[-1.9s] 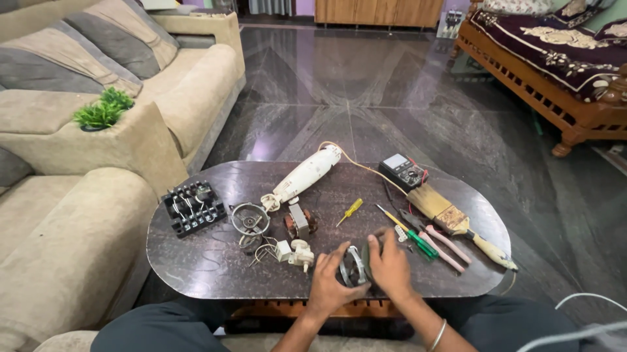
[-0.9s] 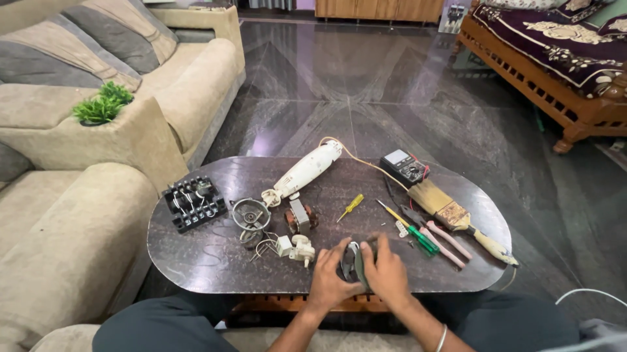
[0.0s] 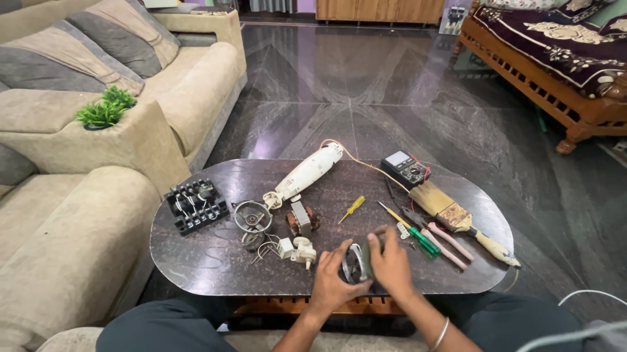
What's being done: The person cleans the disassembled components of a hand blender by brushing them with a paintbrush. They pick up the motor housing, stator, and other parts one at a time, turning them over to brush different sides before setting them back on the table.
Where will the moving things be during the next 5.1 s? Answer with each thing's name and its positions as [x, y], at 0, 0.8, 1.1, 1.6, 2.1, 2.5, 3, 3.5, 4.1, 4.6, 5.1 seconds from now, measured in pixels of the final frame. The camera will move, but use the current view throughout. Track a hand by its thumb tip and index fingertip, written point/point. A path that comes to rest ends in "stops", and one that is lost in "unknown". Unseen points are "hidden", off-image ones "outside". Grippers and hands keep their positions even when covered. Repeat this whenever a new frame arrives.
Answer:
green abrasive disc: [369, 258] [365, 268] [363, 267] [362, 268] [363, 266] [364, 267] [369, 258] [371, 259] [406, 245] [372, 262] [378, 259]
right hand: [372, 235]/[378, 230] [370, 245]/[377, 240] [367, 246]/[375, 239] [366, 248]/[373, 240] [367, 245]/[375, 237] [367, 246]/[375, 239] [376, 237]/[383, 233] [379, 237]/[385, 233] [411, 227]/[408, 231] [372, 243]/[386, 235] [381, 236]/[397, 230]

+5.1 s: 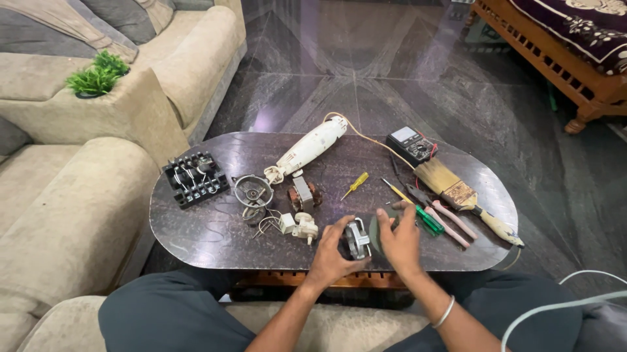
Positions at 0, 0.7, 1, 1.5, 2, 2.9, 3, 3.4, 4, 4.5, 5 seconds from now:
silver metal motor end housing: [357, 241] [356, 247] [354, 245] [352, 242] [352, 242] [354, 241] [354, 241] [351, 242] [345, 239] stops
green abrasive disc: [376, 235] [366, 243] [367, 241] [368, 242] [366, 240] [377, 240] [373, 241] [367, 242] [361, 240] [351, 249] [357, 236]
left hand: [368, 262]/[352, 217] [365, 271]/[358, 226] [363, 269]/[357, 223] [361, 267]/[354, 221] [361, 268]/[353, 223] [363, 264]/[352, 223] [362, 266]/[352, 223] [361, 266]/[350, 225] [359, 259]/[339, 218] stops
right hand: [380, 212]/[396, 206] [368, 219]/[384, 210] [368, 219]/[385, 211] [367, 224]/[385, 214] [367, 219]/[382, 212] [379, 216]/[396, 208] [373, 218]/[389, 210] [370, 220]/[386, 213] [367, 218]/[380, 214] [354, 230]/[367, 221] [363, 219]/[374, 212]

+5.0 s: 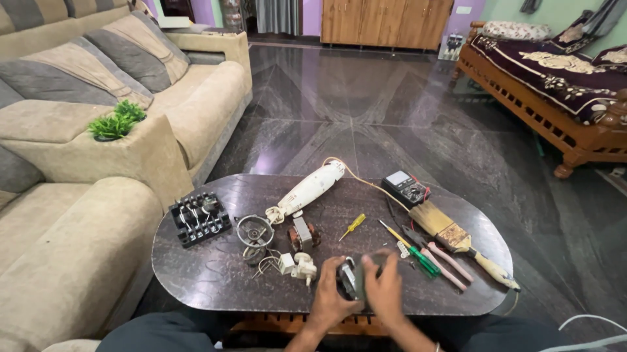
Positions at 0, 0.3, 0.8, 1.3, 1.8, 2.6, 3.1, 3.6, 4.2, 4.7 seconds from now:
green abrasive disc: [362, 278] [362, 279] [360, 285] [363, 280] [366, 279] [358, 289] [360, 292] [393, 270] [365, 293] [370, 287]
left hand: [362, 301]/[342, 258] [363, 301]/[341, 257] [369, 297]/[341, 256] [367, 302]/[342, 257] [362, 300]/[340, 256] [366, 294]/[342, 256] [367, 290]/[342, 255] [368, 295]/[339, 256] [364, 284]/[330, 256] [367, 293]/[332, 260]
right hand: [367, 260]/[378, 253] [366, 261]/[378, 254] [364, 268]/[373, 258] [367, 262]/[379, 253] [367, 259]/[379, 253] [359, 270]/[371, 261] [358, 273]/[370, 262] [398, 248]/[407, 244] [364, 276]/[376, 267] [372, 267]/[379, 258]

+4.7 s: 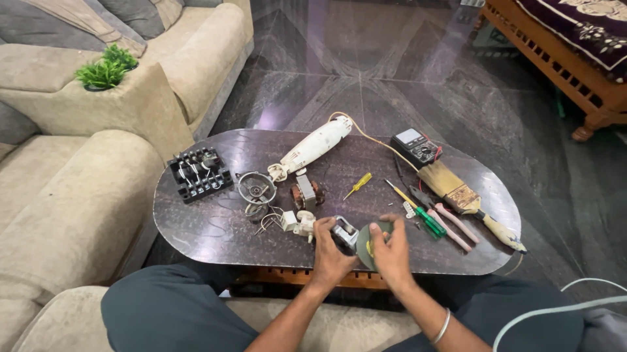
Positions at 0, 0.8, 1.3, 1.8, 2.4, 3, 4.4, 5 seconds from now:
silver metal motor end housing: [344, 235] [345, 235] [344, 235] [344, 234] [344, 235] [343, 236] [367, 246] [366, 247]
green abrasive disc: [370, 245] [373, 245] [370, 248] [370, 249] [370, 249] [368, 254] [401, 239] [386, 242]
left hand: [367, 252]/[332, 219] [367, 253]/[334, 220] [366, 251]/[333, 218] [366, 250]/[333, 218] [366, 253]/[334, 220] [367, 253]/[333, 219] [377, 276]/[366, 220] [380, 276]/[372, 220]
right hand: [373, 227]/[381, 218] [372, 226]/[375, 220] [372, 227]/[374, 220] [371, 228]/[374, 221] [371, 227]/[375, 220] [367, 234]/[377, 226] [407, 209]/[403, 212] [392, 215]/[391, 217]

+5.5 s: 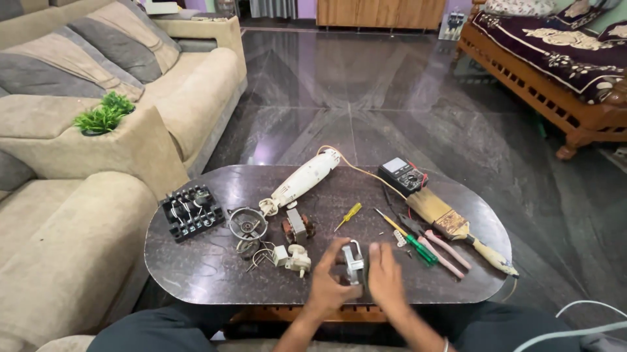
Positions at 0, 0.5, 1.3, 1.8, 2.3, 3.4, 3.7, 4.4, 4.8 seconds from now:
silver metal motor end housing: [352, 263] [357, 267] [352, 264] [360, 265] [353, 253] [347, 239] [333, 225] [318, 210] [305, 209]
green abrasive disc: [367, 271] [374, 265] [365, 272] [397, 257] [399, 268] stops
wide paintbrush: hidden hidden hidden hidden [450, 222] [464, 208] [430, 207] [373, 268] [404, 236]
left hand: [363, 288]/[351, 240] [365, 292]/[358, 243] [368, 289]/[353, 242] [373, 288]/[355, 237] [371, 280]/[347, 222] [369, 263]/[343, 209] [351, 253]/[334, 200] [334, 228]/[314, 189] [327, 221]/[291, 183]
right hand: [375, 245]/[376, 244] [383, 241]/[380, 251] [375, 250]/[381, 249] [398, 235]/[406, 233] [462, 228]/[479, 220] [468, 226]/[484, 217] [449, 231]/[452, 213] [407, 275]/[401, 260] [424, 260]/[421, 250]

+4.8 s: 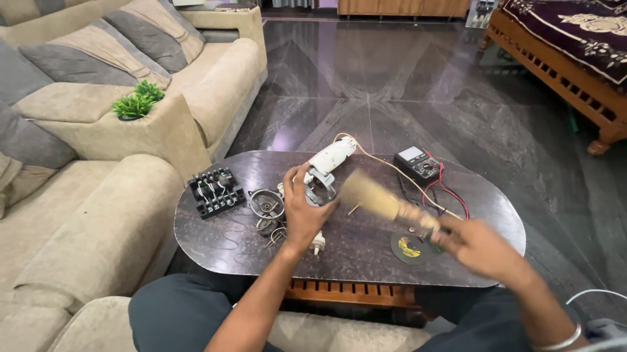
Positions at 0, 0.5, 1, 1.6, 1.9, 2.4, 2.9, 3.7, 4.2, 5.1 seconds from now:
silver metal motor end housing: [319, 188] [320, 194] [324, 189] [324, 186] [337, 194] [328, 197] [326, 203] [360, 226] stops
wide paintbrush: [413, 216] [423, 192] [401, 211] [410, 205] [433, 190] [421, 206] [421, 199] [392, 204] [349, 194] [350, 210]
left hand: [339, 199]/[306, 163] [335, 210]/[315, 172] [343, 208]/[323, 169] [328, 205]/[342, 193] [336, 217]/[344, 184] [342, 216]/[327, 172] [337, 223]/[326, 181] [386, 230]/[381, 220] [359, 204]/[359, 193] [362, 226]/[350, 214]
right hand: [431, 236]/[429, 228] [431, 212]/[442, 210] [418, 233]/[423, 212] [427, 227]/[437, 208] [440, 215]/[453, 207] [434, 232]/[444, 224] [433, 223]/[441, 213] [404, 226]/[414, 212] [392, 240]/[400, 232] [387, 248]/[392, 245]

